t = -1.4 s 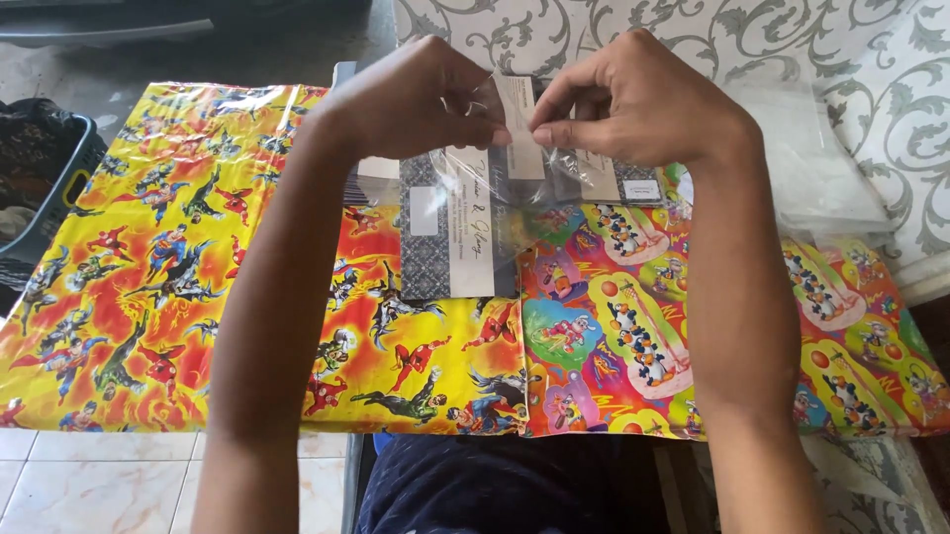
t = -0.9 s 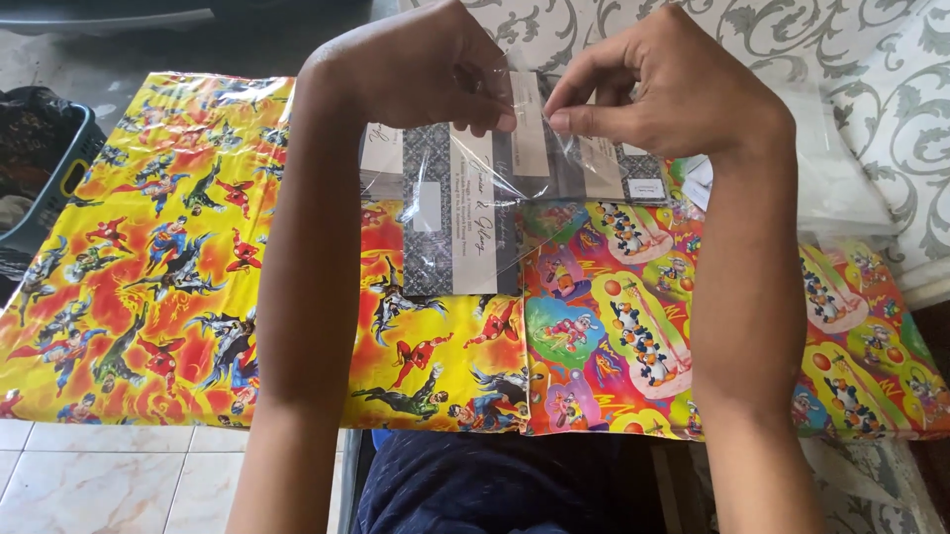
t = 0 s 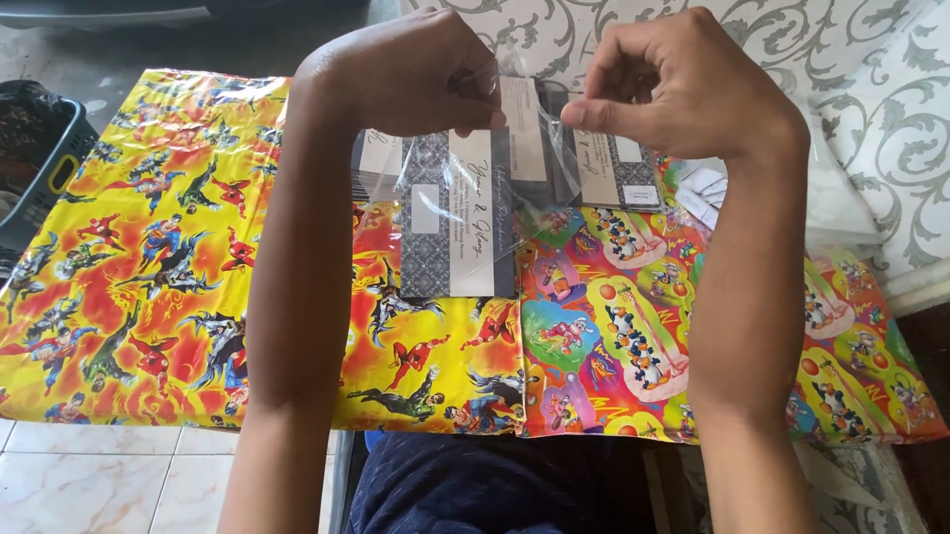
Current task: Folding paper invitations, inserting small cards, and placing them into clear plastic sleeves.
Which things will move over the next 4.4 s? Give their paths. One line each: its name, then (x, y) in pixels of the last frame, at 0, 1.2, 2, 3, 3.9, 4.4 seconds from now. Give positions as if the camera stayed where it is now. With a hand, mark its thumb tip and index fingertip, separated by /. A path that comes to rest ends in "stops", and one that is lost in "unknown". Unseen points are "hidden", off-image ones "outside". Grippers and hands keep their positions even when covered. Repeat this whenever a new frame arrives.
left hand: (492, 120)/(475, 127) (480, 123)/(475, 124) (482, 120)/(469, 125) (487, 101)/(470, 109) (481, 116)/(472, 117) (487, 121)/(483, 118)
right hand: (563, 115)/(596, 107) (576, 140)/(586, 144) (574, 114)/(584, 132) (552, 159)/(581, 153) (587, 129)/(594, 132) (566, 113)/(560, 92)

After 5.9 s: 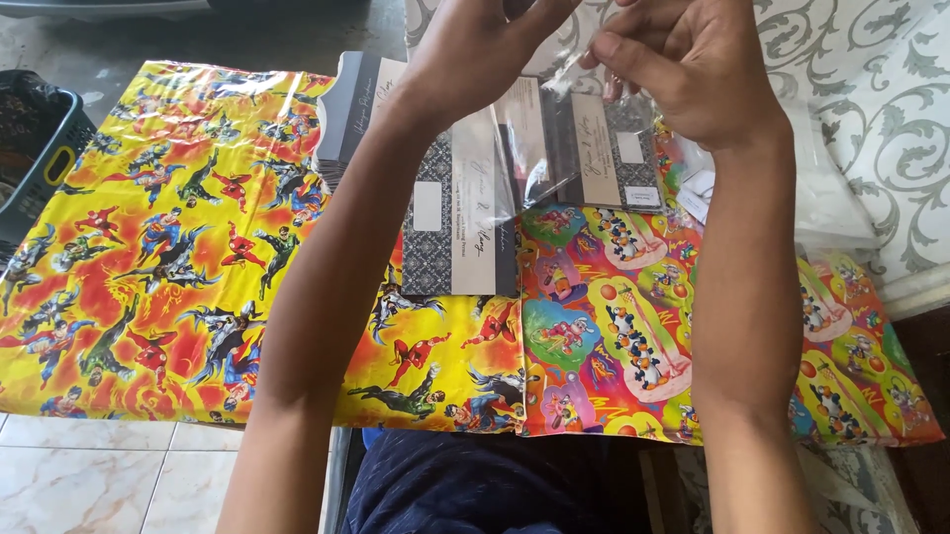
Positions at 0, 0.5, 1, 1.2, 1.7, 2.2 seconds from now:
clear plastic sleeve: (520, 131) (529, 132) (526, 97) (525, 89) (517, 82) (517, 91)
right hand: (595, 42)/(609, 38) (615, 22)/(617, 32) (596, 40)/(603, 49) (587, 55)/(596, 22) (593, 53)/(593, 29) (613, 39)/(606, 17)

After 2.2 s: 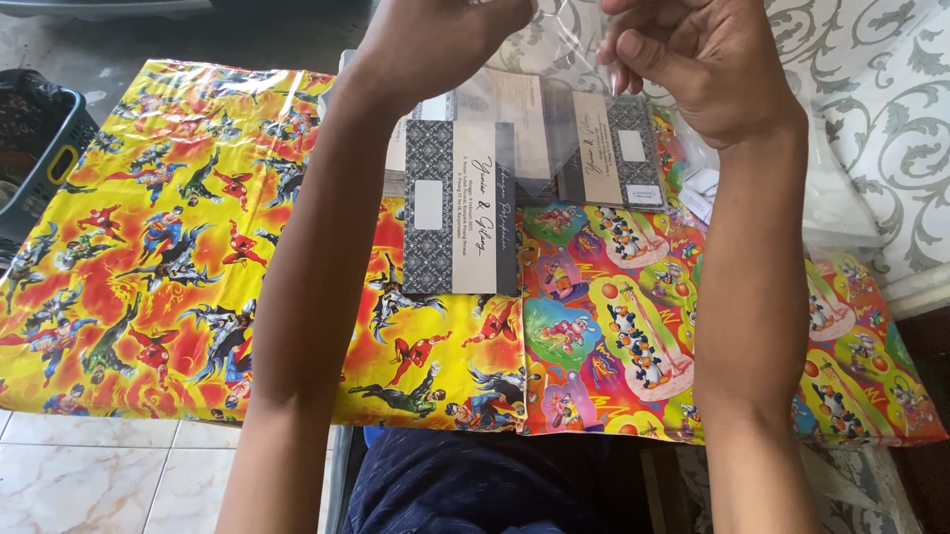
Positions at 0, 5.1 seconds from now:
folded navy and cream invitation: (460, 206) (635, 76)
right hand: (617, 39)/(609, 16) (703, 6)/(743, 46)

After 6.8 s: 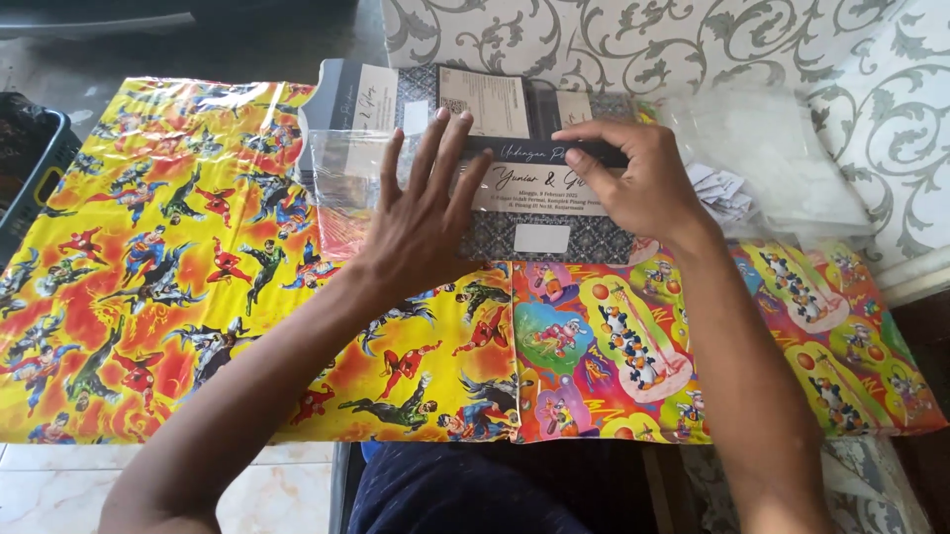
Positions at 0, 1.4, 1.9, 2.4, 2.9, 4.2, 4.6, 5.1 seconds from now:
clear plastic sleeve: (401, 193) (398, 196) (403, 207) (407, 209) (409, 208) (428, 215) stops
folded navy and cream invitation: (534, 199) (499, 192) (513, 187) (483, 196) (477, 197) (441, 205) (439, 205) (431, 205)
left hand: (493, 274)/(488, 155) (486, 250)/(471, 158) (492, 254)/(472, 157) stops
right hand: (569, 158)/(554, 137) (590, 167)/(584, 121) (613, 149)/(609, 130) (576, 170)/(578, 159) (573, 171)/(568, 160) (540, 208)/(536, 171) (534, 209)/(532, 176) (526, 216)/(527, 184)

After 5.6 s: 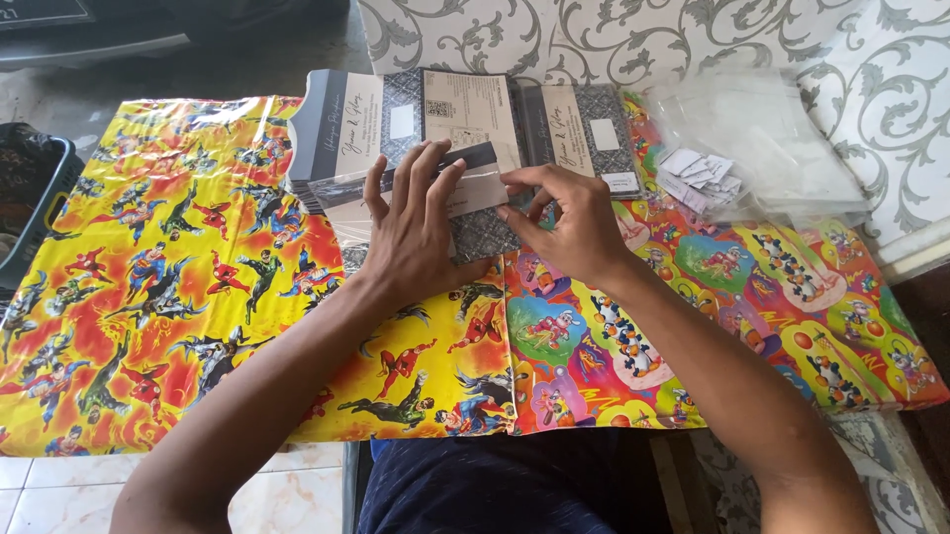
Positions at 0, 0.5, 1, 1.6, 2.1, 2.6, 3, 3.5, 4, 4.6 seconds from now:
clear plastic sleeve: (416, 218) (418, 223) (433, 234) (427, 235) (424, 234) (423, 226) (422, 227) (427, 230) (431, 235) (425, 219)
folded navy and cream invitation: (422, 208) (423, 211) (436, 219) (430, 229) (427, 228) (425, 217) (426, 218) (429, 222) (434, 228) (426, 211)
small white card: hidden hidden hidden hidden (722, 164) (657, 133) (524, 206) (503, 222) (487, 249) (468, 245)
left hand: (493, 257)/(464, 165) (512, 277)/(467, 169) (479, 226)/(448, 181) (473, 222)/(456, 212) (469, 219)/(452, 212) (462, 208)/(451, 204) (465, 208)/(449, 209) (468, 209)/(454, 210) (473, 213)/(459, 215) (457, 196)/(437, 192)
right hand: (504, 206)/(502, 181) (500, 205)/(497, 205) (501, 206)/(500, 206) (723, 120)/(729, 122) (714, 158)/(739, 146) (655, 115)/(660, 106) (531, 207)/(515, 177) (524, 214)/(511, 204) (517, 233)/(504, 198) (518, 215)/(551, 151)

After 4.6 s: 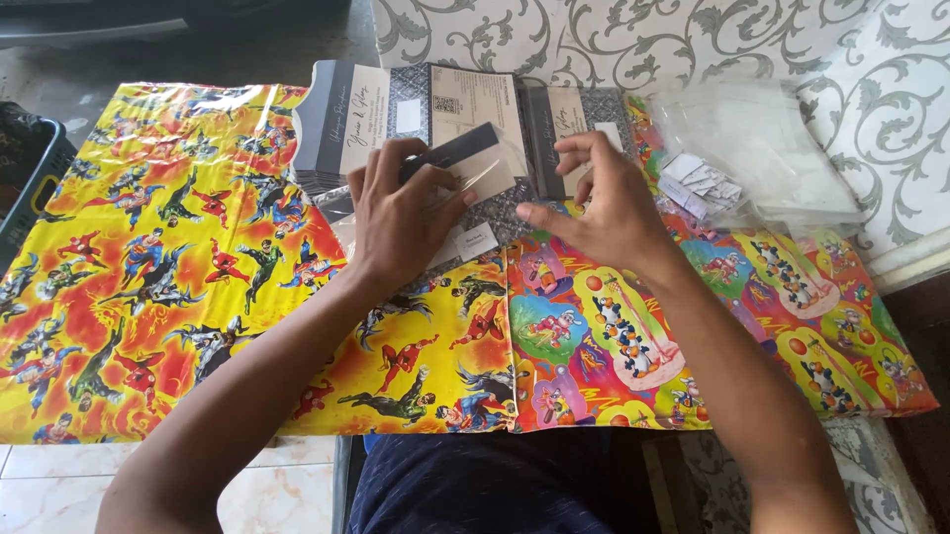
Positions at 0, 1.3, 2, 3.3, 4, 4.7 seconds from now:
clear plastic sleeve: (433, 214) (520, 286) (555, 294) (556, 297) (559, 305) (569, 304)
folded navy and cream invitation: (435, 206) (519, 289) (557, 295) (558, 299) (560, 306) (571, 306)
small white card: (475, 242) (558, 257) (574, 253) (571, 256) stops
left hand: (467, 192)/(447, 187) (461, 206)/(466, 190) (466, 232)/(472, 229) (472, 237)/(477, 235) (463, 260)/(476, 244) (462, 269)/(479, 266)
right hand: (527, 213)/(562, 151) (554, 192)/(545, 190) (548, 198)/(542, 197) (550, 207)/(532, 216) (552, 212)/(536, 230) (576, 236)/(561, 235)

